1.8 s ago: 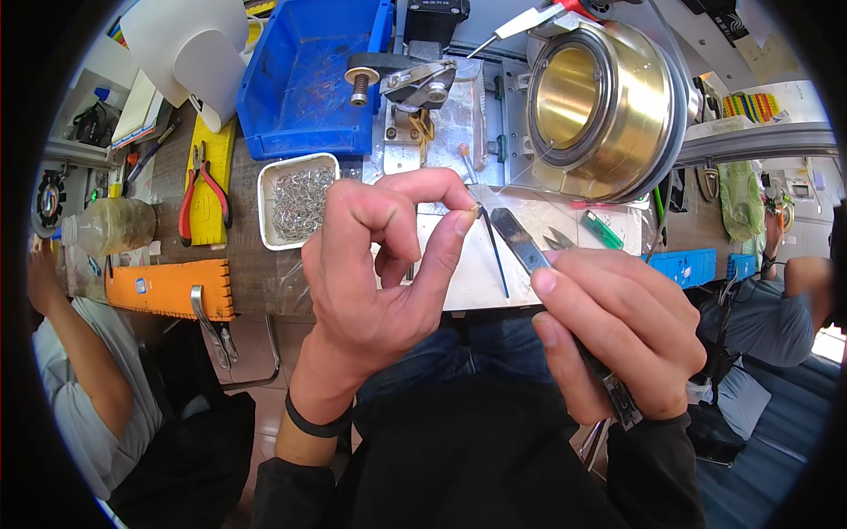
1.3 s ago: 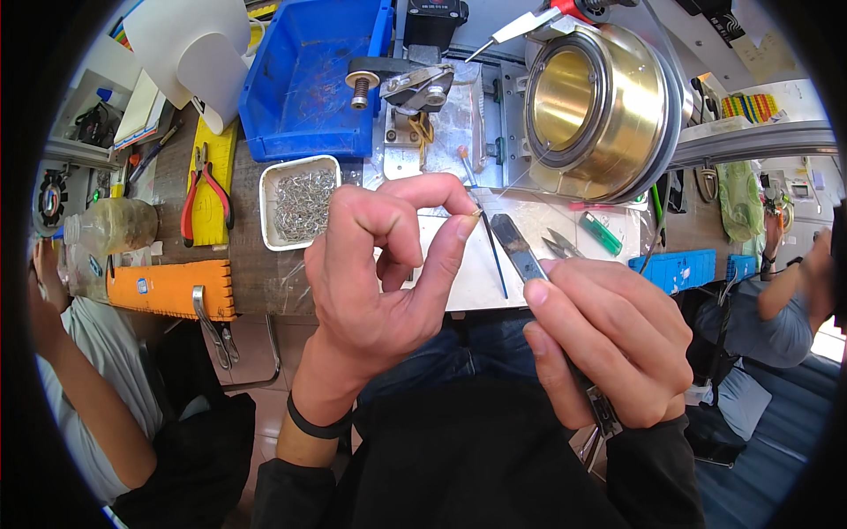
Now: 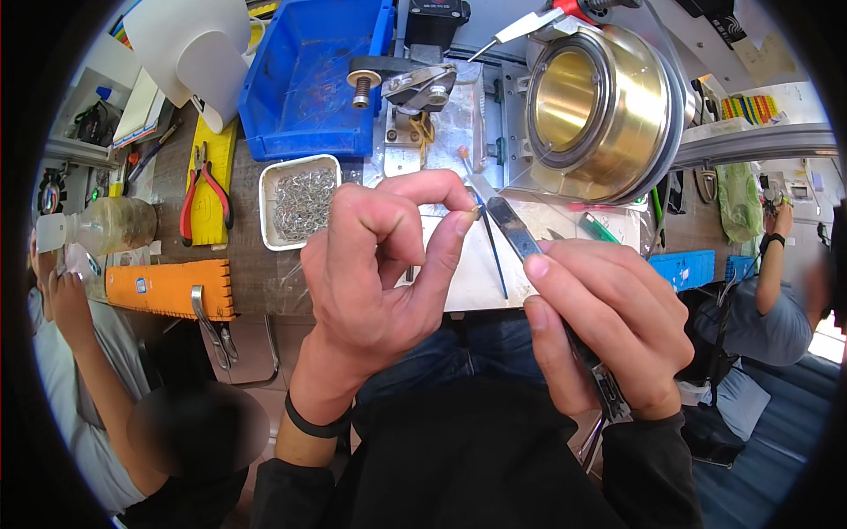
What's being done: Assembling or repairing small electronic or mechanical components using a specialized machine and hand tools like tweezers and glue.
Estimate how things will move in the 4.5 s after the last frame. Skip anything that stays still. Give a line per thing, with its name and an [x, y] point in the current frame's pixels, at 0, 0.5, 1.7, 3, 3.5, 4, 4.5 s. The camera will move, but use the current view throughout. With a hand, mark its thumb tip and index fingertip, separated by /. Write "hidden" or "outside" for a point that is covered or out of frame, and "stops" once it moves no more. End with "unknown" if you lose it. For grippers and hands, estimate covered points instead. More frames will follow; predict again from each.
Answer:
metal utility knife: [547, 291] hidden [570, 313] [555, 290] [548, 291] [543, 304] [575, 301]
left hand: [455, 220]/[411, 236] [455, 220]/[418, 242] [464, 215]/[418, 231] [451, 219]/[413, 241] [455, 219]/[416, 241] [460, 225]/[421, 251] [452, 213]/[407, 234]

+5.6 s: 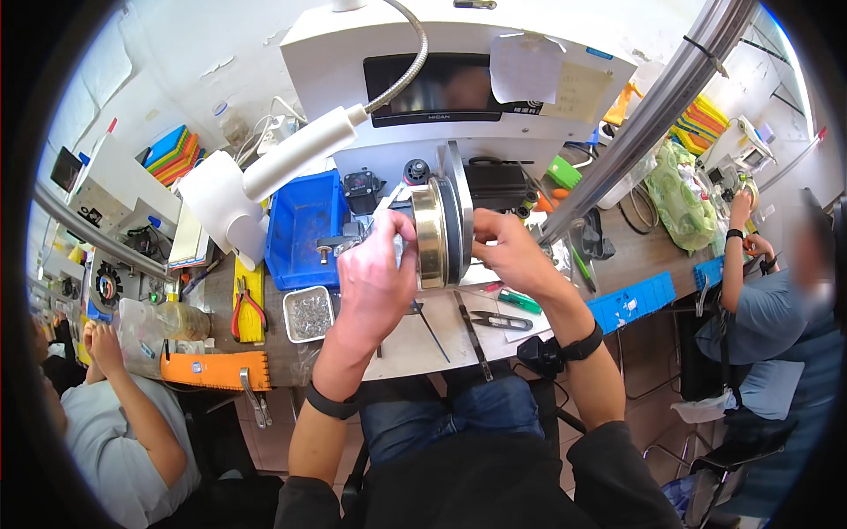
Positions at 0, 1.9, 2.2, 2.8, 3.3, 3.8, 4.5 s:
black thread snips: [502, 320] [502, 320] [491, 320] [490, 383] [468, 372] stops
thin gold-tipped wire: hidden [429, 315] [427, 317] [434, 344] [444, 358] stops
left hand: [403, 245]/[400, 236] [416, 320]/[420, 310] [412, 321]/[419, 312] [420, 344]/[426, 330] [431, 356]/[437, 340] [431, 356]/[430, 346] [434, 355]/[430, 346]
right hand: [456, 246]/[457, 244] [500, 327]/[500, 317] [498, 324]/[495, 311] [480, 396]/[464, 352] [471, 383]/[463, 351] stops

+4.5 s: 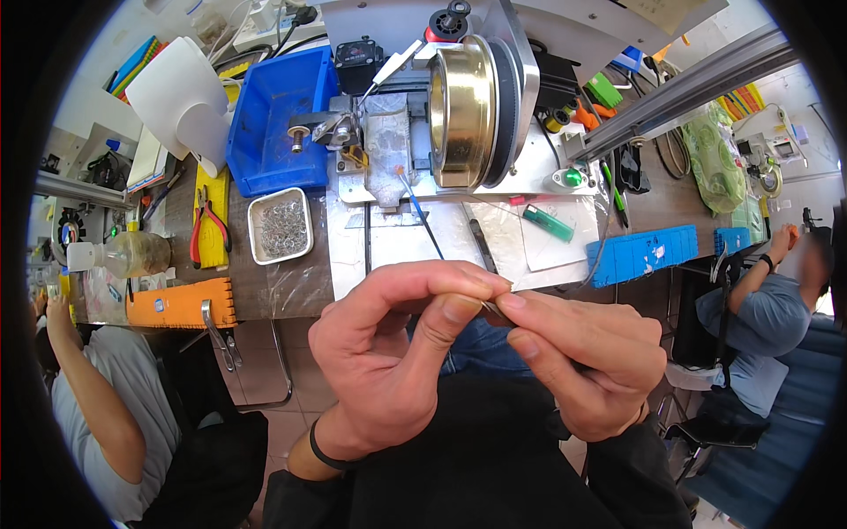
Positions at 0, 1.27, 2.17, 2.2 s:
thin gold-tipped wire: [483, 304] [487, 248] [748, 231] [746, 234]
left hand: [465, 296]/[458, 281] [471, 251]/[476, 231] [617, 193]/[631, 148] [620, 185]/[637, 136]
right hand: [512, 338]/[506, 292] [499, 272]/[507, 254] [763, 241]/[747, 223] [758, 243]/[743, 224]

